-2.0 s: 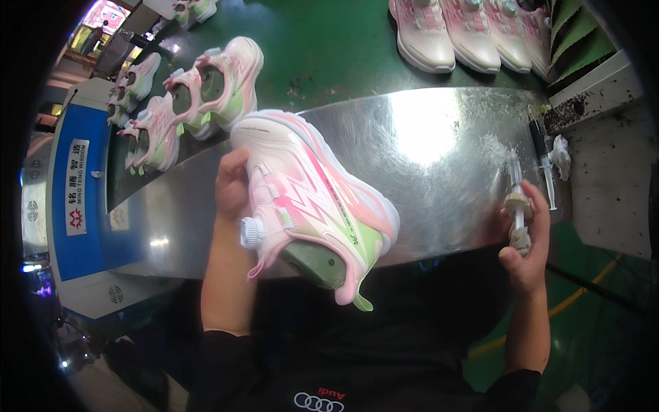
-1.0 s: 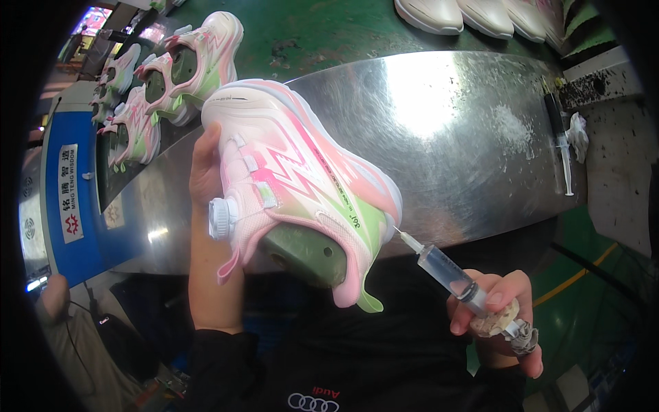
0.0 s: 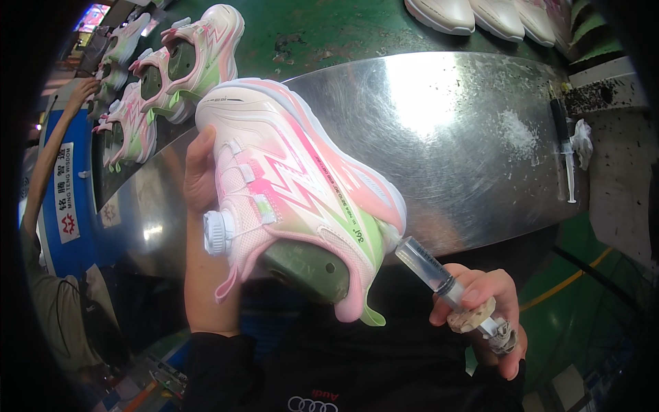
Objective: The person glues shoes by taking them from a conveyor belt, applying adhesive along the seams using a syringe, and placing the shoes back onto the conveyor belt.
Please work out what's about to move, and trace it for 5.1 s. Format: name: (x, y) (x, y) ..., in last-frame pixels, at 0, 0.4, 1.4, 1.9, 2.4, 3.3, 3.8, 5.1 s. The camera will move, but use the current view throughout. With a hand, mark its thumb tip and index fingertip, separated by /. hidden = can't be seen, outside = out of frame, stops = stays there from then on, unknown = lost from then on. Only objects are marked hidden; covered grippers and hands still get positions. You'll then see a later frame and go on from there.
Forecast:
pink and green sneaker: (301, 194) (302, 194) (302, 194) (288, 194) (343, 146) outside stops
pink and green sneaker: (205, 56) (205, 56) (205, 56) (205, 56) (205, 56) (224, 46) (209, 82) (318, 203)
clear glue syringe with taped plunger: (453, 291) (451, 296) (480, 311) (541, 241) (515, 182) (512, 185) (500, 176) (545, 256)
left hand: (205, 129)/(253, 104) (206, 126)/(250, 104) (203, 130)/(253, 104) (191, 172)/(213, 144) (280, 242)/(306, 190) (220, 66)/(185, 38) (170, 114)/(147, 92) (265, 156)/(290, 71)
right hand: (509, 384)/(463, 300) (494, 388)/(461, 307) (507, 398)/(500, 331) (512, 349)/(543, 240) (474, 232)/(515, 176) (469, 232)/(508, 181) (455, 228)/(499, 171) (568, 399)/(558, 227)

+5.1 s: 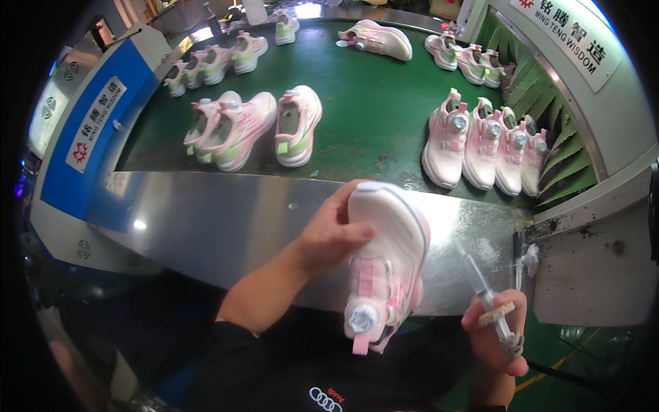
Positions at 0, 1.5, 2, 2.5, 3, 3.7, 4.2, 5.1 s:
pink and green sneaker: (385, 263) (376, 275) (369, 264) (365, 255) (361, 256) (332, 261) (319, 273) (348, 298)
clear glue syringe with taped plunger: (488, 301) (466, 311) (452, 310) (437, 335) (432, 352) (422, 345) (404, 335) (423, 381)
left hand: (373, 231)/(382, 189) (359, 262)/(370, 206) (348, 232)/(363, 194) (343, 202)/(368, 188) (337, 184)/(370, 189) (297, 191)/(319, 196) (267, 274)/(269, 251) (338, 367)/(361, 336)
right hand: (521, 376)/(496, 291) (533, 368)/(478, 308) (505, 375)/(461, 312) (479, 397)/(444, 333) (467, 410)/(438, 354) (444, 404)/(424, 349) (407, 398)/(407, 339) outside/(424, 383)

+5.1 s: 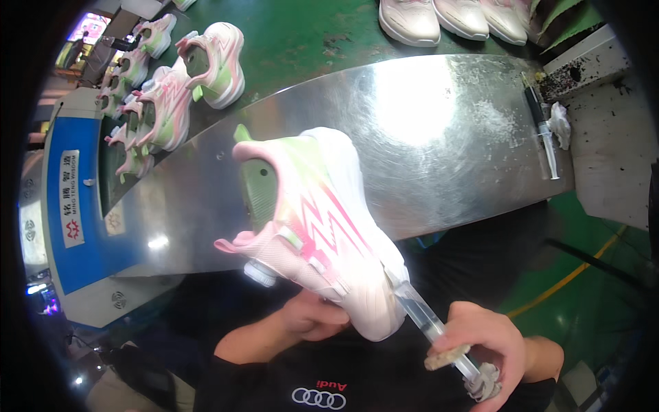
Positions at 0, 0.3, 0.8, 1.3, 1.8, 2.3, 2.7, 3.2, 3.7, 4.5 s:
pink and green sneaker: (321, 229) (346, 225) (367, 210) (364, 193) (366, 189) (348, 209) (324, 134) (373, 1) stops
pink and green sneaker: (214, 65) (214, 65) (214, 65) (214, 65) (214, 65) (214, 65) (214, 65) (214, 65) (221, 66) (292, 144)
clear glue syringe with taped plunger: (437, 335) (486, 364) (485, 349) (462, 331) (456, 327) (513, 278) (489, 154) (478, 158) (479, 161) (501, 189)
left hand: (339, 317)/(363, 268) (390, 296)/(411, 258) (415, 265)/(434, 228) (427, 250)/(451, 227) (430, 248)/(455, 226) (380, 288)/(412, 248) (317, 219)/(332, 162) (212, 109)/(196, 92) (206, 90)/(196, 76) (253, 84)/(253, 104)
right hand: outside/(437, 342) outside/(481, 383) outside/(472, 374) (429, 372)/(443, 345) (425, 358)/(443, 337) (454, 328)/(499, 295) (451, 202)/(488, 152) (443, 202)/(478, 153) (443, 203)/(477, 155) (481, 234)/(497, 174)

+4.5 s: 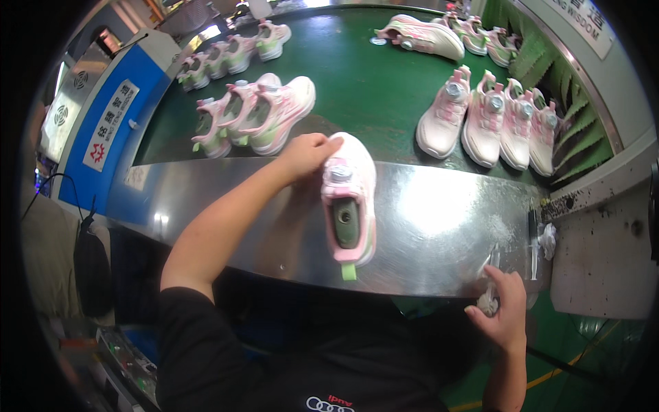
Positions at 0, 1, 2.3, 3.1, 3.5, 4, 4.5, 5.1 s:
pink and green sneaker: (349, 201) (375, 247) (368, 233) (364, 215) (367, 215) (371, 219) (350, 230) (332, 257)
clear glue syringe with taped plunger: (491, 280) (481, 297) (458, 288) (444, 299) (438, 324) (438, 324) (429, 313) (409, 309)
left hand: (338, 141)/(329, 156) (363, 246)/(378, 188) (349, 220)/(363, 170) (335, 168)/(363, 152) (332, 151)/(362, 147) (337, 143)/(368, 146) (297, 164)/(318, 172) (264, 273)/(270, 244)
right hand: (468, 310)/(491, 269) (569, 359)/(501, 298) (512, 374)/(476, 290) (484, 375)/(450, 300) (472, 393)/(443, 326) (467, 390)/(442, 327) (444, 379)/(430, 316) (407, 377)/(409, 314)

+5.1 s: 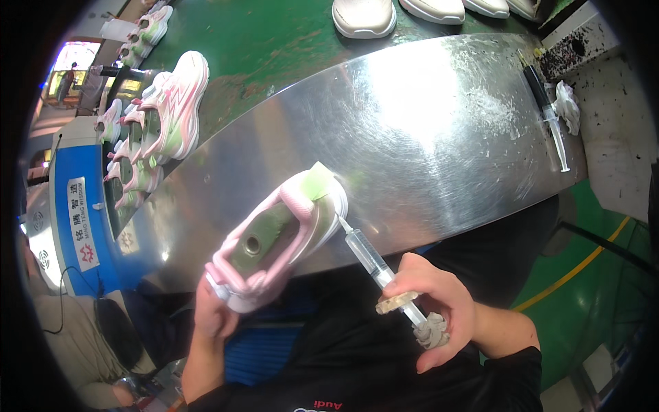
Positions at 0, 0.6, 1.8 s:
pink and green sneaker: (278, 239) (308, 244) (347, 219)
clear glue syringe with taped plunger: (386, 280) (394, 327) (470, 370)
left hand: (227, 289)/(226, 250) (312, 336)/(318, 273) (411, 276)/(427, 241)
right hand: (410, 369)/(385, 291) outside/(390, 335) outside/(446, 394)

